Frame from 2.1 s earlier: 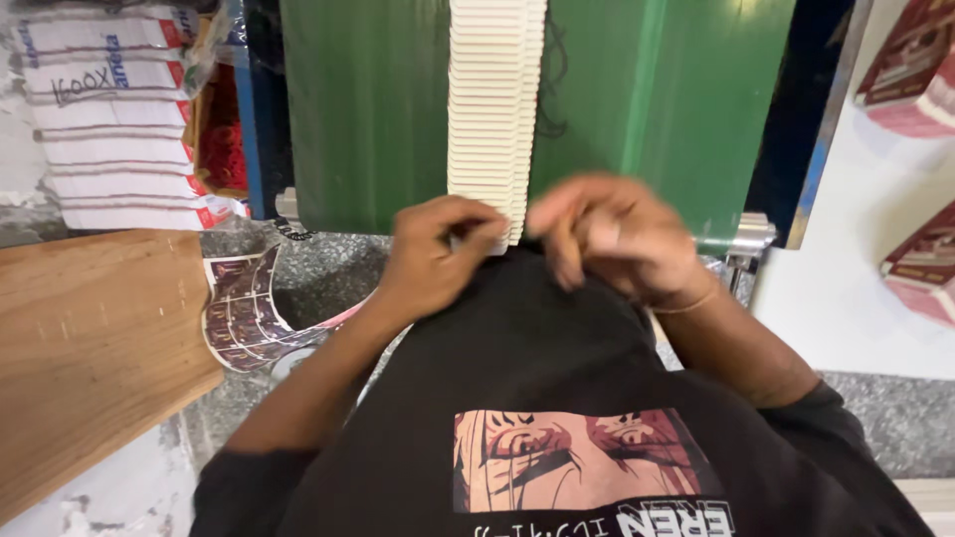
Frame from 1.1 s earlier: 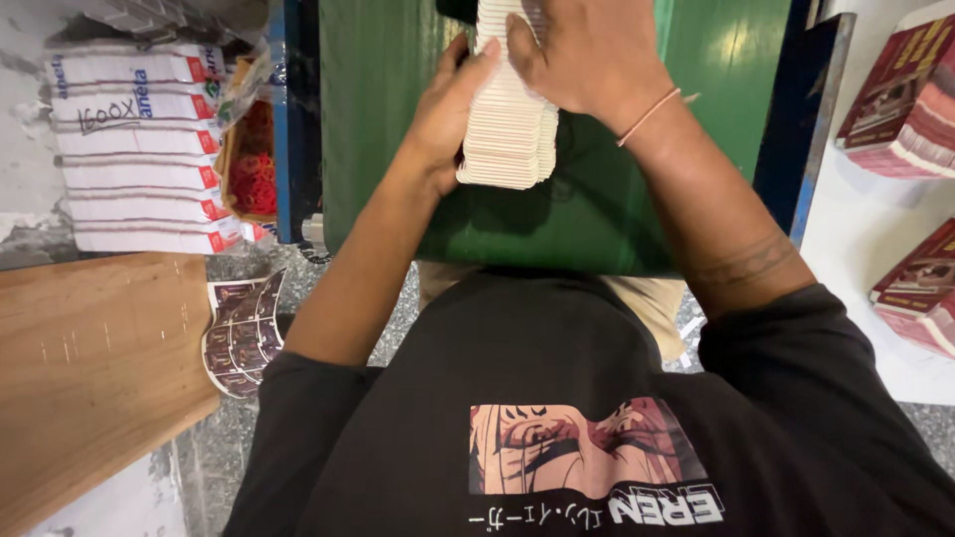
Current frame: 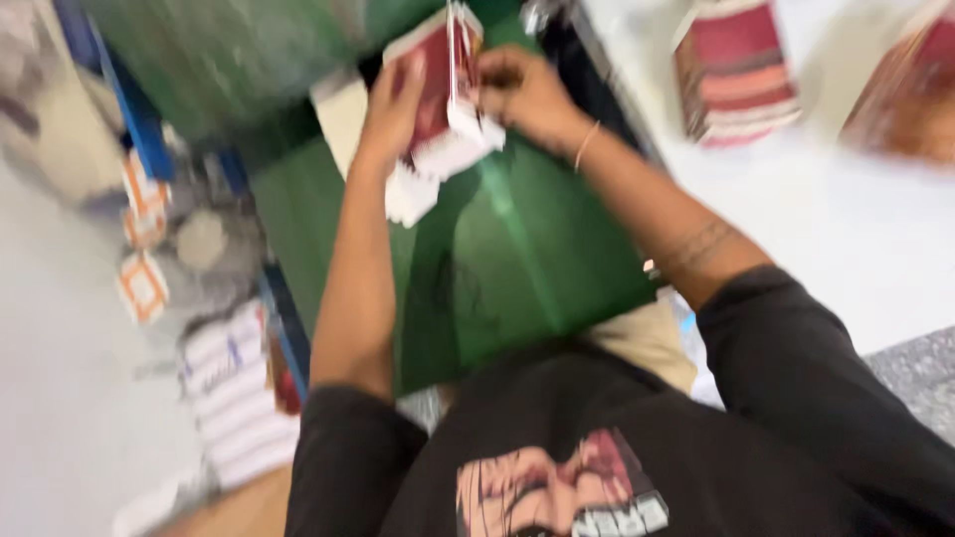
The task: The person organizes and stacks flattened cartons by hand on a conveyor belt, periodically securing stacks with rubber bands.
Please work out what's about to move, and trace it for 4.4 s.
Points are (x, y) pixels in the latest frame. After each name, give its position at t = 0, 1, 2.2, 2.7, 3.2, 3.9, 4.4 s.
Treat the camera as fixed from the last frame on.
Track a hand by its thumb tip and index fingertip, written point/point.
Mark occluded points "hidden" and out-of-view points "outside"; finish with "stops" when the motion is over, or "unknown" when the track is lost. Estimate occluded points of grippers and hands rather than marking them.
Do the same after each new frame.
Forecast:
stack of maroon flattened cartons: (443, 92) (463, 74) (518, 199) (516, 295) (515, 287) (499, 264) (523, 199)
left hand: (434, 75)/(424, 55) (477, 40)/(410, 23) (492, 267)/(461, 195) (476, 300)/(487, 295) (390, 290)/(405, 288) (410, 323)/(418, 306) (448, 323)/(437, 320)
right hand: (481, 95)/(483, 69) (459, 161)/(475, 52) (521, 274)/(503, 194) (536, 346)/(461, 315) (531, 343)/(460, 301) (470, 316)/(451, 255) (503, 230)/(490, 222)

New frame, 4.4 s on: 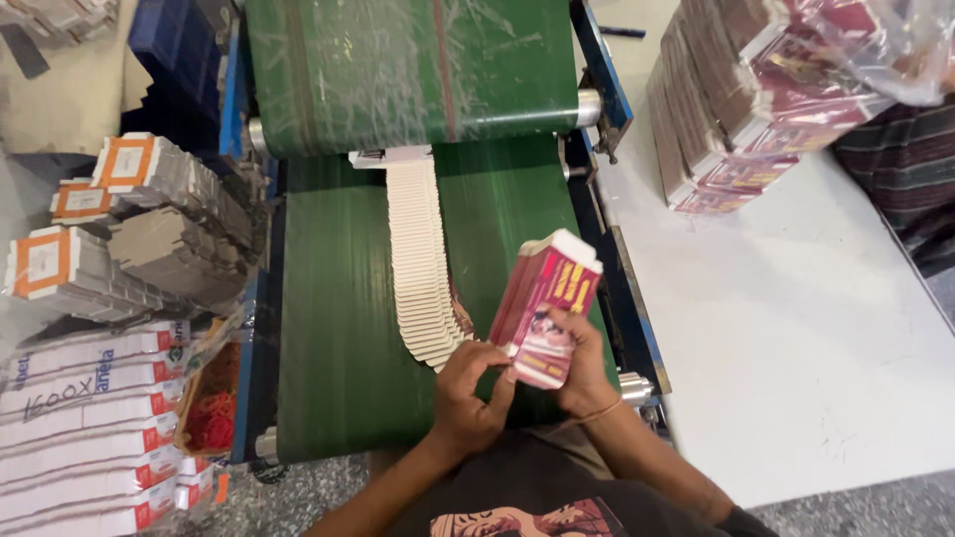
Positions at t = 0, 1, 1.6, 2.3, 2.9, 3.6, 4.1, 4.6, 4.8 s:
stack of maroon flattened cartons: (546, 310) (788, 340) (792, 352) stops
stack of maroon flattened cartons: (422, 265) (422, 265) (421, 301) (425, 256) (490, 363) (514, 195) (510, 208) (516, 201) (513, 198)
left hand: (513, 367)/(504, 362) (444, 363)/(449, 352) (423, 376)/(395, 343) (400, 250)/(396, 240) (484, 423)/(465, 347) (529, 184)/(511, 157) (549, 221)/(512, 170) (549, 193)/(511, 161) (534, 194)/(506, 155)
right hand: (560, 312)/(543, 306) (732, 314)/(796, 311) (468, 365)/(455, 351) (409, 230)/(407, 207) (510, 379)/(519, 312) (549, 213)/(549, 195) (550, 250)/(560, 192) (514, 272)/(550, 194) (512, 253)/(545, 179)

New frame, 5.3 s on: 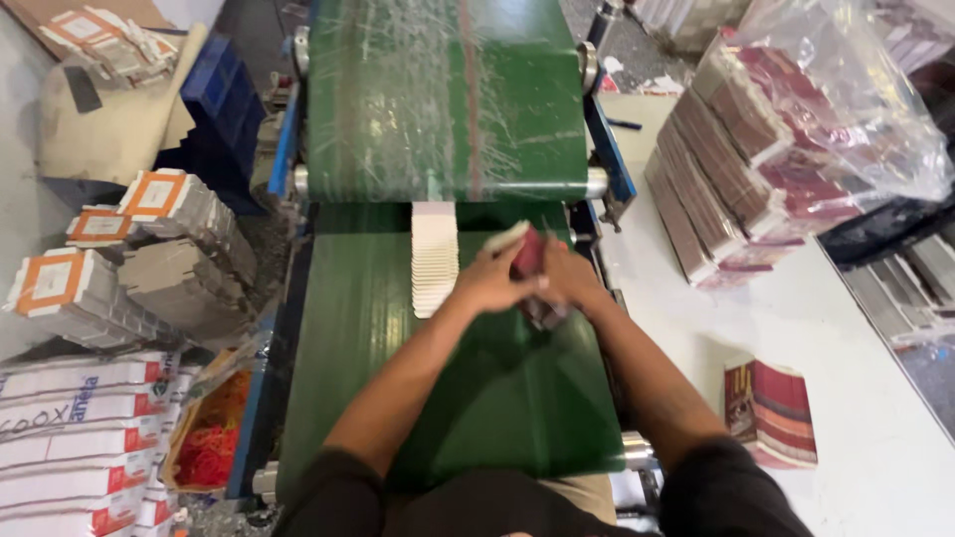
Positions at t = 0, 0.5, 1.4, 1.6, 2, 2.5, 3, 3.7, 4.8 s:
stack of maroon flattened cartons: (527, 265) (542, 354) (521, 438) (528, 444) (527, 443) (530, 440) (510, 443) (514, 441) (562, 406)
left hand: (537, 284)/(520, 229) (537, 381)/(538, 316) (514, 410)/(521, 392) (508, 405)/(515, 406) (497, 403)/(499, 412) (498, 402)/(506, 392) (487, 400)/(493, 386) (489, 404)/(492, 383) (416, 320)/(438, 291)
right hand: (528, 284)/(553, 252) (540, 388)/(542, 316) (599, 450)/(529, 387) (601, 455)/(524, 382) (589, 441)/(516, 372) (582, 439)/(520, 371) (574, 440)/(510, 376) (576, 439)/(511, 387) (562, 405)/(538, 330)

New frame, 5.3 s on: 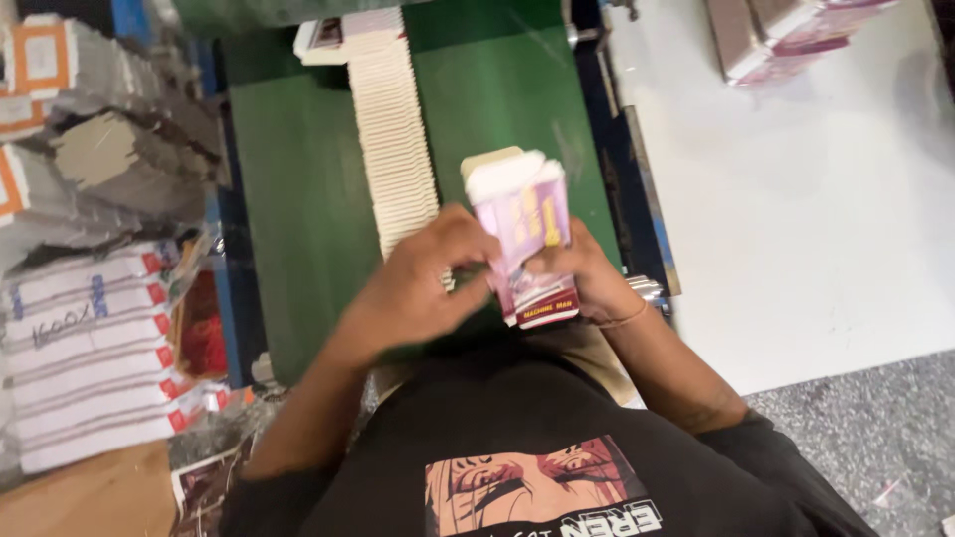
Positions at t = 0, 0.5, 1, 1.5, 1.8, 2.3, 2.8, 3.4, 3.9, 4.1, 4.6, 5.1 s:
stack of maroon flattened cartons: (524, 239) (666, 177) (782, 210) (809, 227) (809, 227) (809, 227) (809, 227) (809, 227) (809, 227) hidden hidden hidden
stack of maroon flattened cartons: (394, 149) (394, 149) (394, 149) (401, 222) (392, 193) (394, 206) (520, 120) (511, 56) (517, 37) (511, 41) (506, 52) (513, 238)
left hand: (500, 281)/(507, 257) (517, 319)/(530, 287) (400, 291)/(397, 271) (416, 302)/(378, 268) (391, 219)/(352, 200) (391, 210)/(367, 172) (495, 217)/(495, 123) (540, 51)/outside (551, 42)/outside (553, 40)/outside (533, 45)/outside (513, 275)/(515, 188)
right hand: (544, 260)/(517, 210) (688, 188)/(675, 173) (751, 205)/(834, 195) (449, 250)/(438, 232) (376, 146)/(366, 85) (388, 176)/(388, 124) (529, 175)/(559, 86) (535, 72)/(544, 44) (506, 136)/(551, 44) (486, 128)/(548, 49) (505, 72)/(558, 23) (525, 281)/(530, 205)

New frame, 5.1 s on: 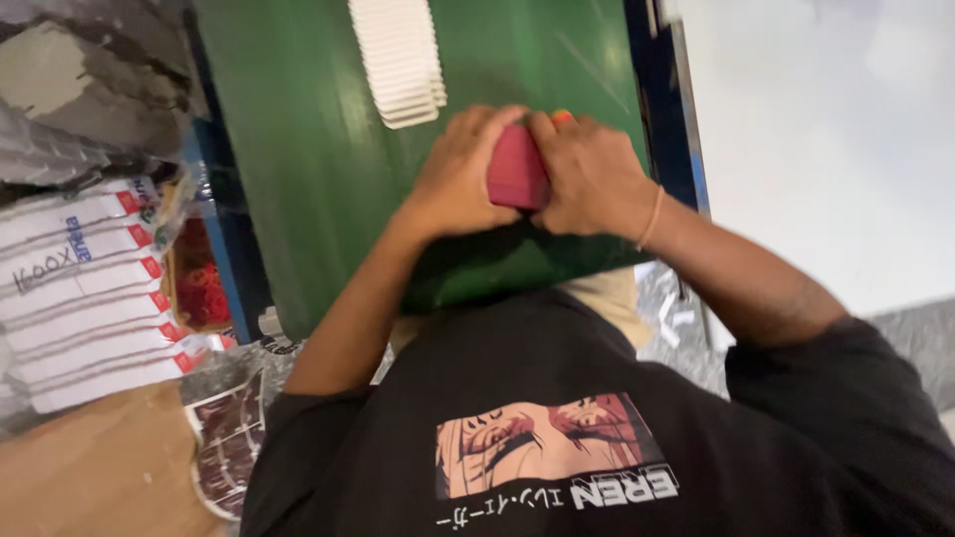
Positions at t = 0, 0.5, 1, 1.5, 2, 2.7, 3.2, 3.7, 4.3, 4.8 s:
stack of maroon flattened cartons: (518, 167) (551, 241) (564, 241) (513, 231) (598, 159) (831, 161) (861, 175) stops
left hand: (518, 210)/(518, 108) (502, 240)/(515, 238) (451, 224)/(469, 222) (480, 249)/(510, 192) (561, 279)/(556, 249) (416, 214)/(419, 202) (396, 191)/(356, 153) (407, 48)/(375, 19) (397, 78)/(357, 45) (381, 68)/(353, 45)
right hand: (531, 216)/(536, 129) (607, 272)/(531, 213) (604, 269)/(541, 187) (524, 291)/(513, 196) (613, 175)/(586, 162) (808, 160)/(879, 159) (534, 169)/(510, 143) (428, 65)/(455, 12) (417, 85)/(434, 42) (357, 5)/outside

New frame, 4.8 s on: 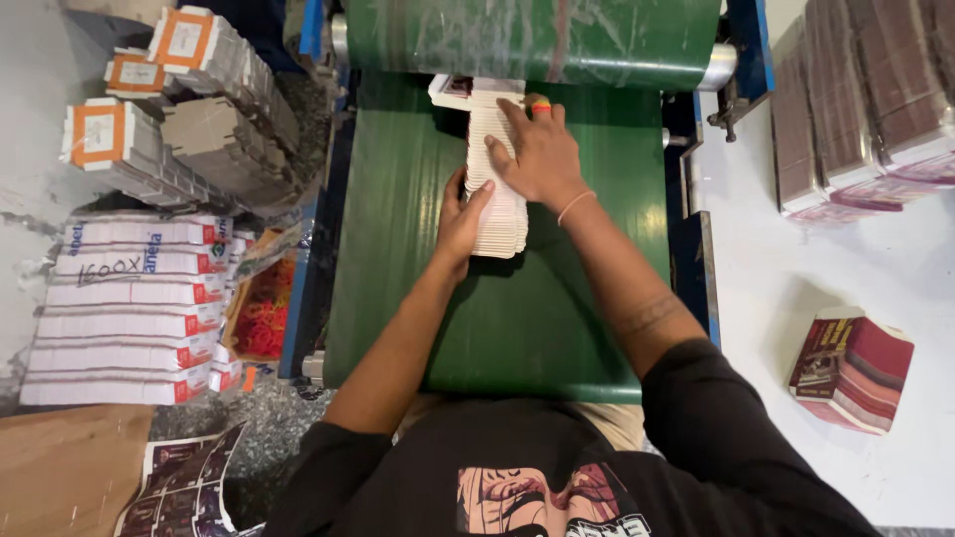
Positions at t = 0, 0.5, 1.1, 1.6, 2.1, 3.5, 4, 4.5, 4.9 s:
stack of maroon flattened cartons: (497, 182) (490, 219) (482, 213) (479, 227) (540, 285) (598, 143) (575, 171) (599, 312) (590, 371)
left hand: (489, 187)/(469, 167) (482, 211)/(463, 178) (472, 206)/(456, 172) (469, 216)/(455, 181) (513, 346)/(509, 274) (615, 133)/(597, 76) (570, 185)/(555, 150) (472, 309)/(483, 302) (552, 346)/(566, 333)
right hand: (493, 144)/(506, 104) (493, 182)/(498, 147) (485, 177)/(493, 142) (481, 192)/(489, 153) (542, 313)/(572, 250) (573, 196)/(631, 128) (563, 186)/(615, 157) (585, 331)/(614, 282) (652, 393)/(588, 337)

